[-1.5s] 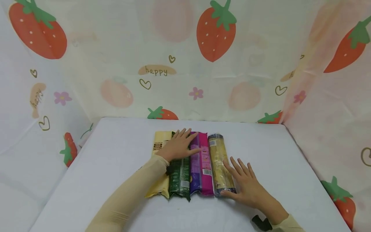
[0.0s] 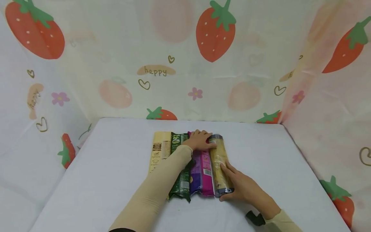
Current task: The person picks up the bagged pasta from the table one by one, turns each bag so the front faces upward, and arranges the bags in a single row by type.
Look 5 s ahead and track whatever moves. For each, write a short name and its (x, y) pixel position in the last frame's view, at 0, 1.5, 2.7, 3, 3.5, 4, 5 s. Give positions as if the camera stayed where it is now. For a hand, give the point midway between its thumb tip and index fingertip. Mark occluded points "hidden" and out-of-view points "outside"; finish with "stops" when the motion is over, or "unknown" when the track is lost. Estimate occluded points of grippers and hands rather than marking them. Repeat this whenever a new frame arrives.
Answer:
clear spaghetti bag with navy ends: (220, 164) (219, 165) (216, 160) (215, 160) (211, 160) (211, 158) (216, 161)
left hand: (211, 137) (207, 135) (199, 133) (198, 133) (195, 131) (194, 129) (200, 132)
right hand: (215, 176) (216, 177) (216, 168) (215, 167) (216, 170) (218, 170) (219, 175)

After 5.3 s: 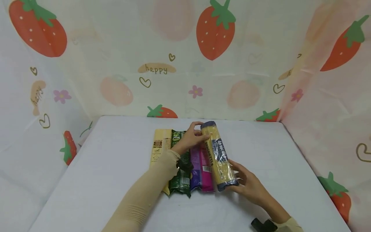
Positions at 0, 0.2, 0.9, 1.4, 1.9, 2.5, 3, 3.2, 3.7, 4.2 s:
clear spaghetti bag with navy ends: (219, 155) (221, 154) (227, 150) (229, 148) stops
left hand: (203, 128) (206, 128) (216, 132) (218, 132) (218, 134) (217, 136) (205, 133) (198, 132) (194, 135) (194, 136)
right hand: (222, 169) (224, 169) (229, 162) (230, 158) (231, 157) (231, 160) (230, 161) (226, 161) (210, 165) (199, 172)

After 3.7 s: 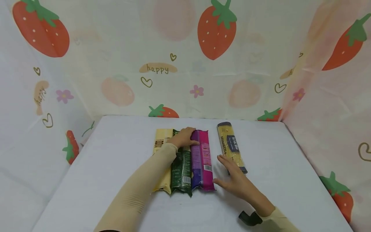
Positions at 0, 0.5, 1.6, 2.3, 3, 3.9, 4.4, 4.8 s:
purple and pink spaghetti bag: (202, 160) (202, 160) (203, 162) (205, 158) (207, 157) (208, 154) (206, 153) (205, 152)
left hand: (195, 134) (195, 135) (196, 137) (199, 128) (193, 129) (191, 125) (188, 125) (188, 125)
right hand: (211, 164) (200, 171) (201, 174) (205, 171) (207, 164) (211, 160) stops

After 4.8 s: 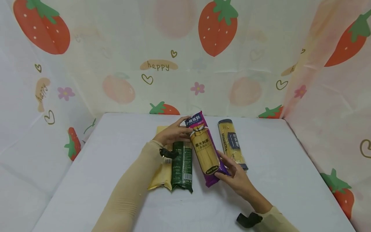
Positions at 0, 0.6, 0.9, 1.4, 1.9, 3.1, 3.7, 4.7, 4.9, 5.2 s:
left hand: (189, 122) (193, 122) (195, 124) (197, 126) (198, 128) (198, 131) (181, 130) (181, 132) stops
right hand: (212, 159) (211, 158) (210, 157) (210, 157) (210, 157) (209, 159) (190, 165) (177, 171) stops

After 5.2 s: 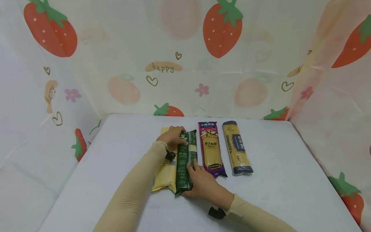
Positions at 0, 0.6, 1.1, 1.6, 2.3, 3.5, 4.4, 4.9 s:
green spaghetti bag with red label: (187, 162) (188, 163) (189, 160) (193, 159) (197, 156) (196, 153) (192, 152) (190, 153)
left hand: (185, 135) (185, 134) (188, 130) (188, 122) (185, 127) (182, 127) (177, 126) (179, 125)
right hand: (182, 174) (184, 176) (187, 172) (193, 168) (198, 159) (198, 158) (200, 161) (197, 163)

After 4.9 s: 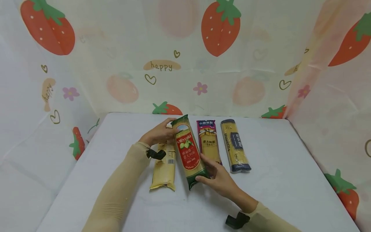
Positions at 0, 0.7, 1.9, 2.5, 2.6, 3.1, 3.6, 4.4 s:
left hand: (177, 123) (183, 120) (181, 121) (178, 122) (176, 123) (168, 128) stops
right hand: (195, 161) (190, 156) (184, 154) (184, 157) (185, 157) (174, 160) (165, 168) (162, 167)

